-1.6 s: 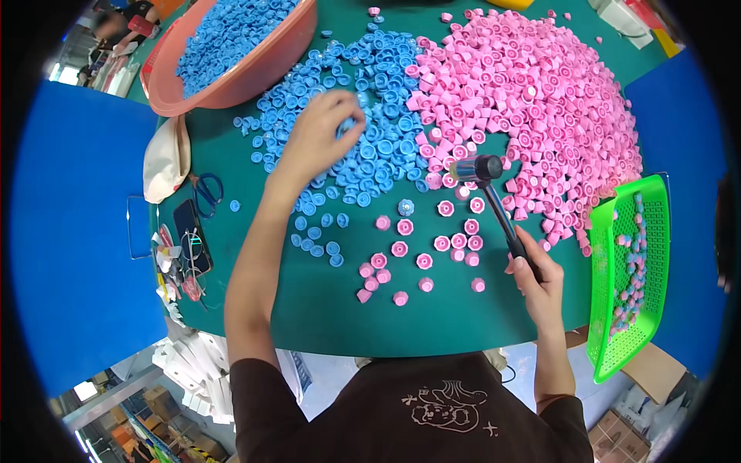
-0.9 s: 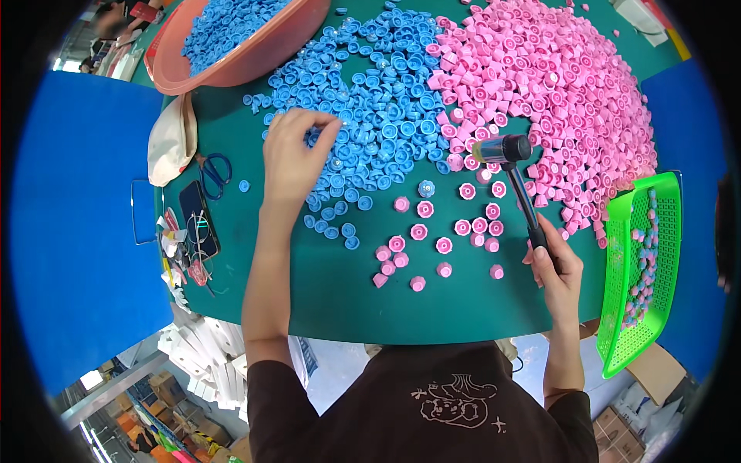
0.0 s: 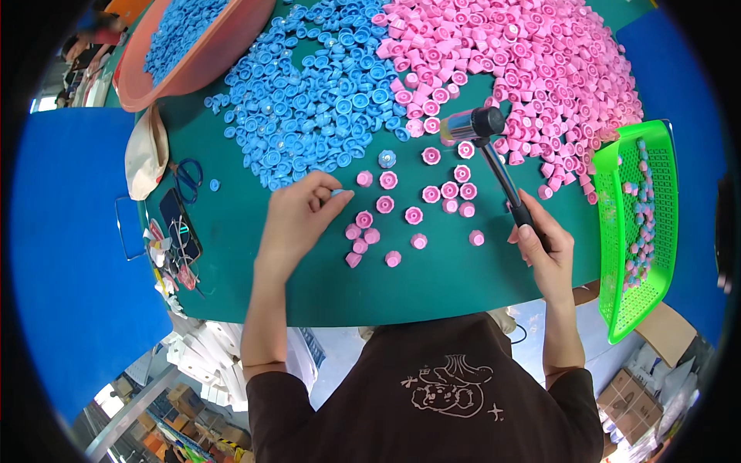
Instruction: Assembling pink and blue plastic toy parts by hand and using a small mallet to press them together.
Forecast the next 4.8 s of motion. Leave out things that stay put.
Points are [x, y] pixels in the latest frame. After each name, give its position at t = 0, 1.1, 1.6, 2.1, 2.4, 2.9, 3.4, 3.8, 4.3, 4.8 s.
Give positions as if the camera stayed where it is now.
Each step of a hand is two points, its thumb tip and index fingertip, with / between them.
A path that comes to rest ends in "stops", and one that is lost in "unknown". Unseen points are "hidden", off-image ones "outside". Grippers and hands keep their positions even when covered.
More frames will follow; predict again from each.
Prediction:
small black mallet: [496, 162] [453, 207] [441, 190] [469, 185] [477, 196] [460, 219] [434, 226] [473, 190] [454, 218] [429, 234]
blue plastic cap: [337, 193] [388, 176] stops
blue plastic cap: hidden hidden hidden [286, 138] [337, 178] [386, 202] stops
blue plastic cap: hidden hidden hidden hidden hidden hidden hidden [299, 144] [360, 215] [372, 209]
left hand: [347, 193]/[337, 189] [392, 190]/[380, 173] [272, 152]/[265, 145] [288, 145]/[280, 130] [336, 188]/[329, 173] [385, 212]/[381, 197] [307, 198]/[298, 187] [300, 156]/[290, 145] [361, 226]/[348, 208] [364, 227]/[355, 207]
right hand: [519, 226]/[520, 190] [489, 252]/[489, 218] [488, 237]/[478, 201] [498, 236]/[496, 201] [503, 246]/[503, 210] [492, 262]/[491, 228] [479, 266]/[470, 231] [498, 248]/[499, 210] [486, 262]/[483, 228] [471, 272]/[465, 238]

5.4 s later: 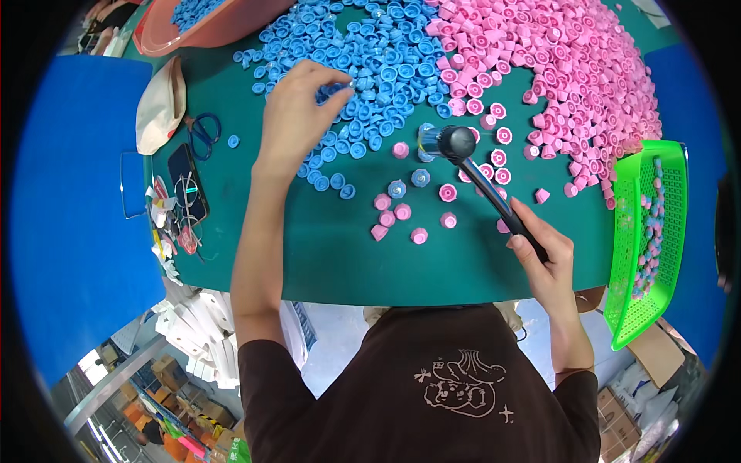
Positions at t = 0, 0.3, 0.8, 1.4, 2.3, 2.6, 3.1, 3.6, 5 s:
small black mallet: [486, 186] [506, 190] [547, 177] [521, 183] [558, 145] [543, 162] [544, 155] [530, 148] [537, 149]
blue plastic cap: hidden [352, 78] [463, 130] [469, 133] stops
blue plastic cap: hidden hidden hidden hidden hidden [308, 75] [477, 97] [482, 102] [479, 104]
left hand: [343, 90]/[339, 75] [353, 85]/[346, 72] [461, 141]/[464, 124] [465, 144]/[467, 127] [298, 85]/[294, 75] [307, 81]/[300, 70] [465, 109]/[464, 89] [460, 111]/[458, 88] [465, 118]/[466, 97]
right hand: [511, 240]/[512, 203] [523, 242]/[527, 209] [554, 233]/[560, 199] [539, 232]/[543, 201] [565, 206]/[571, 170] [553, 213]/[559, 179] [557, 207]/[564, 174] [549, 204]/[554, 169] [554, 200]/[560, 168]

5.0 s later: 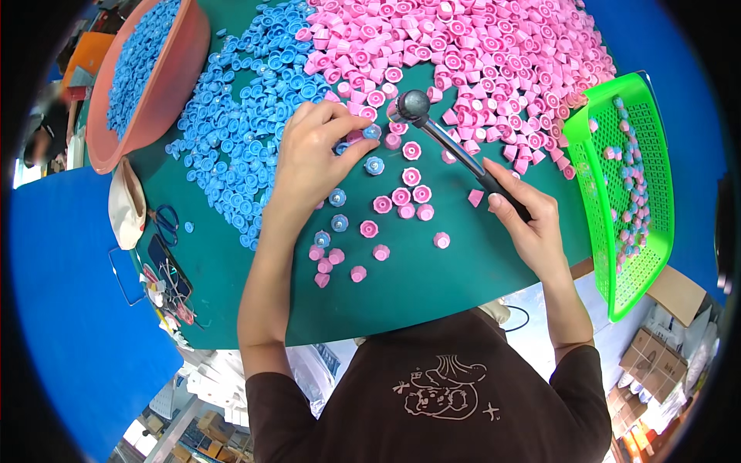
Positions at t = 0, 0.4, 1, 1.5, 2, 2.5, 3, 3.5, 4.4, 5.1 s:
small black mallet: [455, 150] [445, 155] [469, 125] [463, 142] [456, 139] [449, 140] [419, 130] [451, 122] [462, 129] [458, 124]
blue plastic cap: hidden hidden hidden [252, 136] [357, 113] [368, 115] stops
blue plastic cap: hidden hidden hidden hidden hidden hidden hidden hidden [209, 139] [379, 97]
left hand: [370, 146]/[363, 124] [369, 149]/[362, 126] [227, 147]/[222, 143] [252, 142]/[251, 129] [355, 121]/[351, 102] [364, 126]/[368, 105] [236, 128]/[228, 111] [219, 166]/[216, 157] [216, 142]/[204, 130] [375, 103]/[373, 91]
right hand: [489, 199]/[488, 161] [482, 203]/[478, 166] [496, 188]/[494, 150] [493, 200]/[490, 162] [489, 191]/[486, 152] [484, 187]/[481, 150] [471, 174]/[458, 137] [485, 179]/[483, 140] [496, 182]/[495, 143] [493, 174]/[492, 135]

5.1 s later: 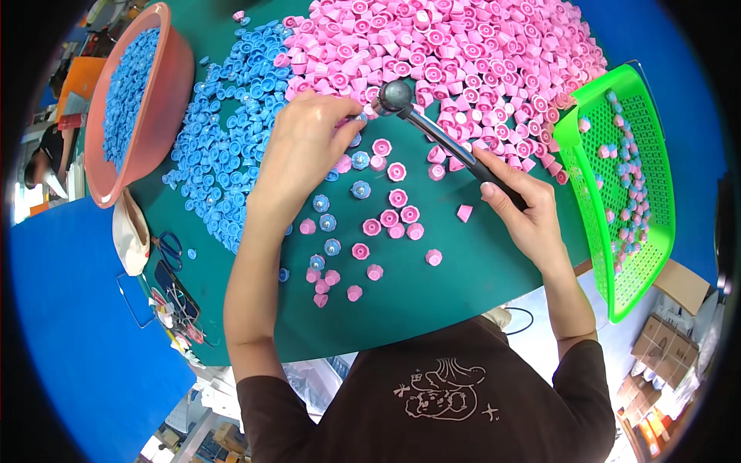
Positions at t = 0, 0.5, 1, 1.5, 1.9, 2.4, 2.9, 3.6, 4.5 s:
small black mallet: [442, 139] [438, 141] [406, 135] [445, 117] [397, 168] [415, 163] [479, 146] [448, 169] [456, 150]
blue plastic cap: hidden hidden hidden [213, 120] [229, 120] [255, 121] [287, 124] [379, 146] [377, 145]
left hand: [358, 124]/[354, 112] [359, 123]/[353, 111] [250, 104]/[244, 98] [218, 122]/[212, 119] [206, 117]/[194, 120] [211, 118]/[201, 119] [284, 138]/[273, 122] [378, 159]/[369, 142] [331, 158]/[321, 144]
right hand: [481, 188]/[478, 148] [477, 191]/[474, 151] [460, 179]/[445, 143] [484, 178]/[481, 139] [436, 220]/[427, 178] [463, 227]/[457, 187] [504, 206]/[503, 167] [488, 217]/[483, 178] [490, 204]/[488, 166]

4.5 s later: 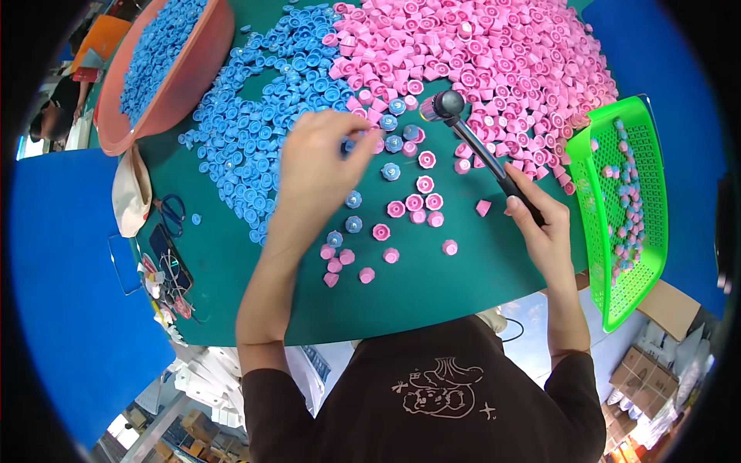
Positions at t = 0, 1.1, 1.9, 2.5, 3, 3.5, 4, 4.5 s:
small black mallet: [479, 149] [475, 164] [507, 129] [475, 154] [491, 181] [482, 192] [513, 169] [491, 170]
blue plastic cap: hidden hidden hidden [227, 165] [425, 161] stops
left hand: [366, 138]/[358, 125] [410, 151]/[405, 133] [219, 143]/[215, 139] [231, 168]/[220, 160] [418, 169]/[421, 155] [416, 170]/[418, 152] [205, 135]/[199, 129] [239, 115]/[233, 104]
right hand: [505, 202]/[506, 167] [505, 215]/[505, 180] [523, 191]/[524, 155] [502, 210]/[502, 175] [513, 231]/[515, 197] [508, 241]/[509, 209] [527, 223]/[529, 188] [513, 220]/[514, 185]

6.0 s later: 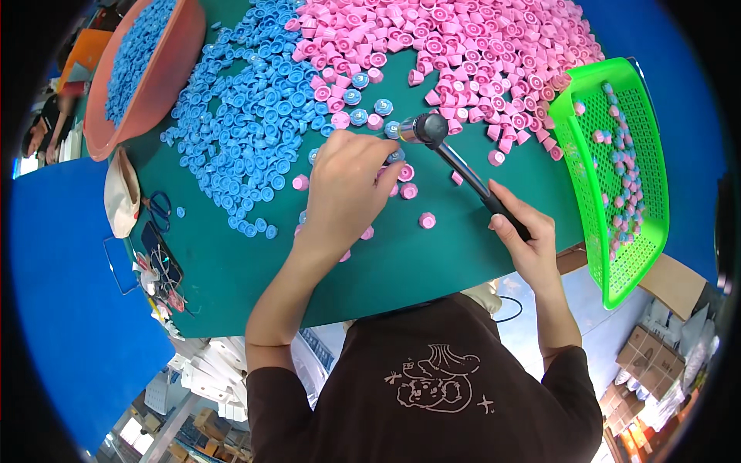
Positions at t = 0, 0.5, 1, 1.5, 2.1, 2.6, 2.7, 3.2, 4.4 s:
small black mallet: [465, 169] [464, 180] [446, 182] [489, 145] [482, 157] [473, 177] [471, 178] [458, 189] [461, 169]
blue plastic cap: hidden hidden hidden hidden hidden [278, 96] [276, 96] [366, 180] [377, 178]
left hand: [396, 167]/[393, 149] [399, 163]/[394, 146] [317, 157]/[305, 135] [257, 121]/[253, 113] [284, 85]/[273, 78] [272, 98]/[269, 86] [271, 100]/[265, 88] [363, 190]/[364, 173] [269, 140]/[261, 132]
right hand: [491, 219]/[492, 184] [492, 227]/[492, 193] [490, 233]/[486, 197] [507, 204]/[508, 168] [501, 211]/[502, 178] [497, 227]/[497, 192] [495, 229]/[496, 194] [486, 236]/[485, 201] [487, 220]/[486, 183]

